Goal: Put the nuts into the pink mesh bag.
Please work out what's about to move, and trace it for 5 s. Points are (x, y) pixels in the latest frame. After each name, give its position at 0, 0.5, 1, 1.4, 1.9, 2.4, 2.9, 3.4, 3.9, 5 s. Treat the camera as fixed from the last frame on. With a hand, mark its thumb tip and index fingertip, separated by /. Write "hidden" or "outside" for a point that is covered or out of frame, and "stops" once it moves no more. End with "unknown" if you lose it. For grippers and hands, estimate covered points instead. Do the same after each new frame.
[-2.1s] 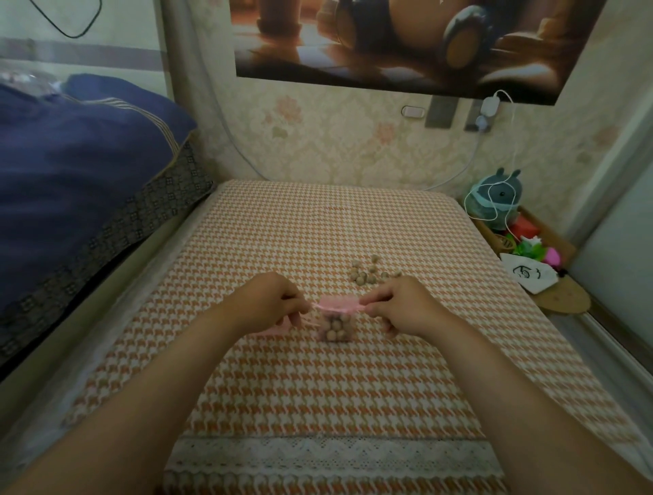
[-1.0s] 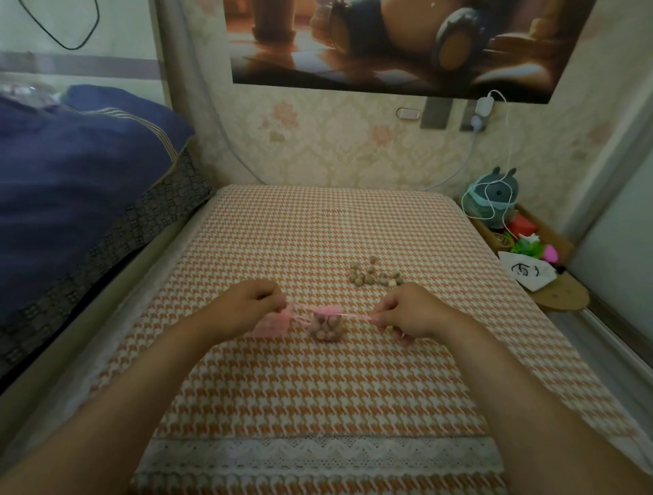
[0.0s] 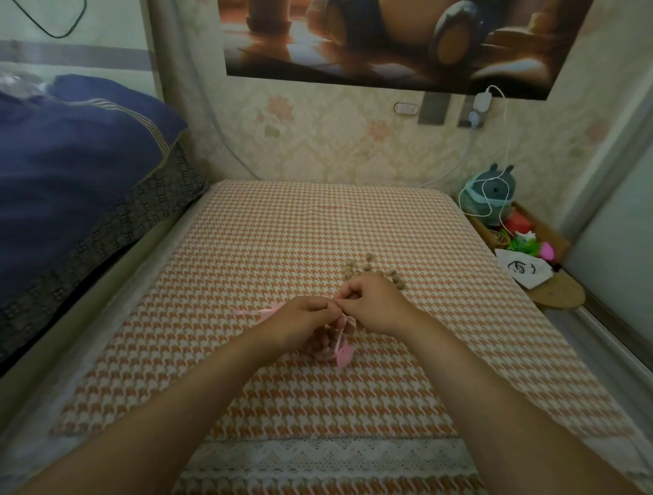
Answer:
pink mesh bag of nuts: (329, 347) (324, 344) (329, 340) (317, 330) (310, 327) (305, 329) (316, 330) (325, 328) (328, 331) (337, 336)
left hand: (338, 312)/(343, 329) (332, 301)/(335, 320) (337, 332)/(330, 314) (311, 326)/(313, 307) (307, 309)/(292, 325) (295, 310)/(290, 320) (311, 307)/(315, 309) (319, 307)/(318, 298) (326, 309)/(323, 280) (338, 312)/(331, 298)
right hand: (334, 299)/(334, 307) (325, 319)/(328, 317) (331, 306)/(335, 315) (330, 307)/(325, 319) (310, 317)/(315, 319) (311, 314)/(314, 322) (316, 308)/(323, 320) (323, 305)/(318, 302) (326, 313)/(321, 312) (340, 302)/(337, 304)

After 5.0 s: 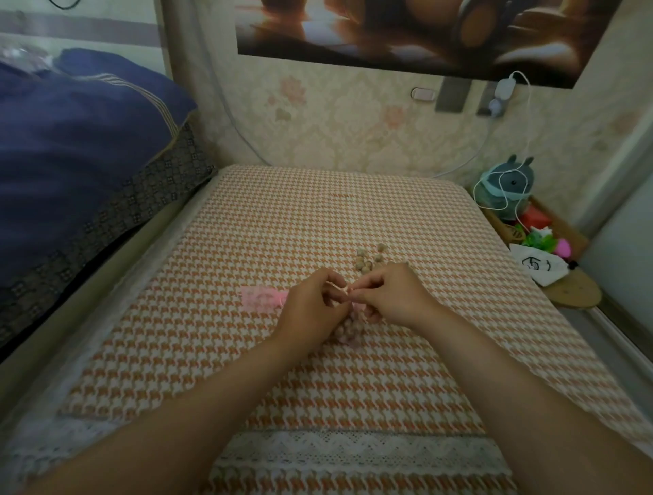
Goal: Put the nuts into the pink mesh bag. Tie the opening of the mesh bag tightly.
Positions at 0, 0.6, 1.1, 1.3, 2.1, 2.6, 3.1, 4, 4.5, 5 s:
pink mesh bag of nuts: (349, 328) (355, 331) (351, 330) (357, 333) (352, 320) (351, 316) (347, 309) (205, 295) (193, 304) (193, 304)
left hand: (351, 303)/(344, 288) (348, 305)/(355, 304) (341, 309)/(341, 309) (348, 312)/(349, 313) (338, 305)/(339, 314) (333, 305)/(333, 312) (354, 322)/(339, 296) (201, 297)/(203, 289) (337, 282)/(326, 249) (369, 270)/(361, 235)
right hand: (353, 293)/(350, 294) (358, 303)/(361, 316) (354, 304)/(356, 318) (355, 307)/(357, 320) (366, 302)/(368, 312) (363, 303)/(368, 312) (352, 305)/(349, 309) (218, 314)/(217, 288) (372, 273)/(368, 259) (368, 267)/(387, 233)

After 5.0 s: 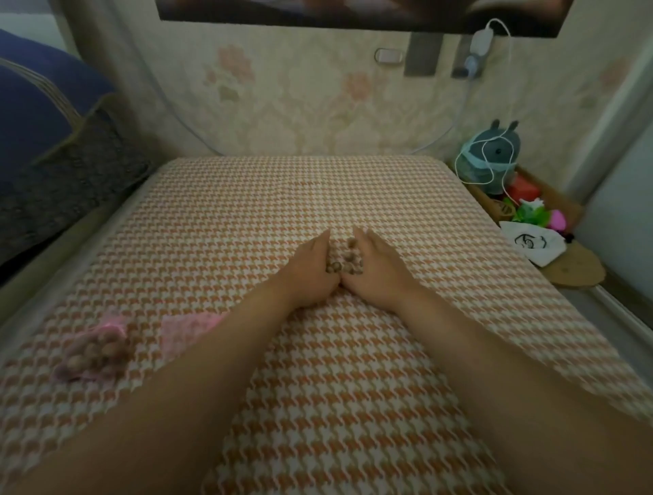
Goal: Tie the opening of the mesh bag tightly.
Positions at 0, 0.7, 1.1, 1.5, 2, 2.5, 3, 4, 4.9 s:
pink mesh drawstring bag: (188, 333) (188, 333) (188, 333) (188, 333) (188, 333) (198, 353) (204, 334) (242, 328) (249, 332)
pile of brown nuts: (345, 260) (334, 298) (327, 305) (301, 338) (251, 375) (210, 421) outside stops
left hand: (338, 274)/(325, 230) (328, 322)/(334, 272) (340, 326)/(320, 269) (310, 337)/(312, 314) (258, 345)/(259, 288) (183, 350)/(203, 325) (194, 321)/(200, 293) (230, 319)/(234, 323) (226, 315)/(234, 303)
right hand: (336, 269)/(356, 224) (335, 304)/(329, 276) (326, 313)/(340, 263) (311, 335)/(301, 307) (276, 350)/(279, 299) (234, 364)/(226, 326) (230, 303)/(211, 300) (245, 309)/(242, 317) (266, 317)/(263, 330)

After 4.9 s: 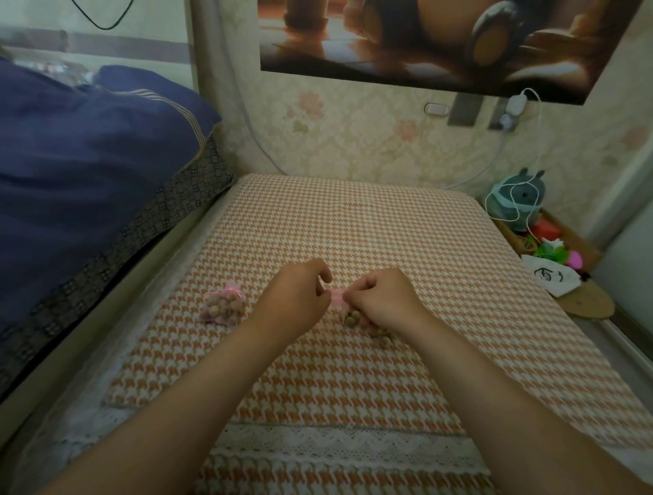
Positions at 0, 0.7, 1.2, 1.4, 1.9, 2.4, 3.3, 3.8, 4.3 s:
pink mesh drawstring bag: (337, 302) (337, 318) (324, 335) (321, 333) (332, 340) (320, 308) (332, 312) (334, 311) (323, 305)
left hand: (324, 288)/(330, 281) (336, 307)/(335, 301) (328, 308)/(332, 310) (331, 304)/(333, 308) (328, 319)/(320, 323) (314, 279)/(291, 304) (324, 297)/(328, 291) (320, 294)/(325, 299) (316, 282)/(309, 299)
right hand: (348, 294)/(347, 302) (356, 287)/(340, 297) (342, 313)/(342, 313) (334, 313)/(334, 315) (344, 331)/(342, 323) (379, 286)/(359, 273) (345, 267)/(340, 260) (341, 286)/(321, 287) (358, 297)/(340, 291)

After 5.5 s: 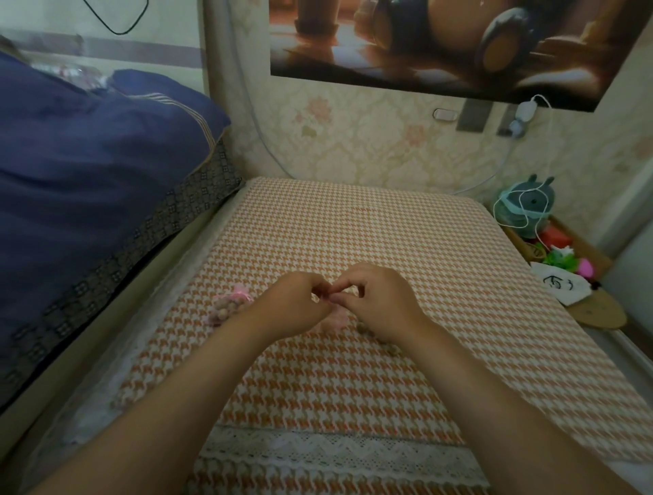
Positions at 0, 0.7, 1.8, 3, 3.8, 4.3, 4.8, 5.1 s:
pink mesh drawstring bag: (335, 318) (349, 285) (366, 295) (365, 290) (360, 294) (363, 296) (340, 286) (342, 293)
left hand: (330, 298)/(336, 292) (323, 258)/(338, 253) (368, 277)/(366, 273) (357, 312)/(366, 309) (361, 273)/(362, 267) (363, 275)/(362, 280) (329, 272)/(337, 275) (330, 274)/(334, 284)
right hand: (328, 292)/(326, 290) (371, 274)/(360, 273) (376, 277)/(367, 274) (376, 277)/(367, 281) (371, 278)/(362, 276) (372, 280)/(362, 278) (369, 307)/(363, 304) (361, 309)/(354, 304)

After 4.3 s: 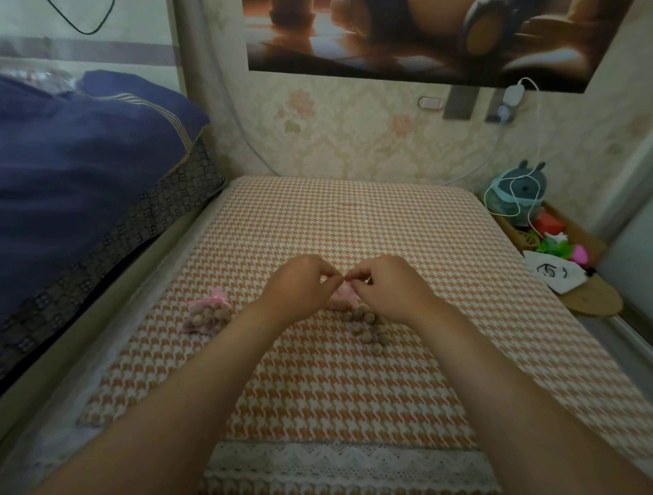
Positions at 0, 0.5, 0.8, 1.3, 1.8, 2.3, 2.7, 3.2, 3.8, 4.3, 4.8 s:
pink mesh drawstring bag: (343, 295) (318, 286) (320, 293) (335, 307) (334, 303) (328, 301) (328, 302) (334, 308) (333, 302) (330, 301) (331, 307)
left hand: (342, 274)/(342, 278) (305, 272)/(315, 274) (307, 274)/(312, 285) (328, 283)/(335, 279) (326, 272)/(312, 294) (316, 284)/(325, 284) (320, 284)/(329, 277) (329, 287)/(337, 283) (323, 284)/(329, 287) (322, 287)/(330, 276) (327, 291)/(336, 281)
right hand: (350, 278)/(342, 277) (350, 306)/(344, 303) (342, 308)/(335, 304) (329, 280)/(329, 275) (349, 277)/(338, 276) (352, 324)/(343, 314) (356, 275)/(355, 271) (330, 283)/(328, 283) (351, 292)/(343, 286) (351, 276)/(349, 274) (324, 282)/(325, 278)

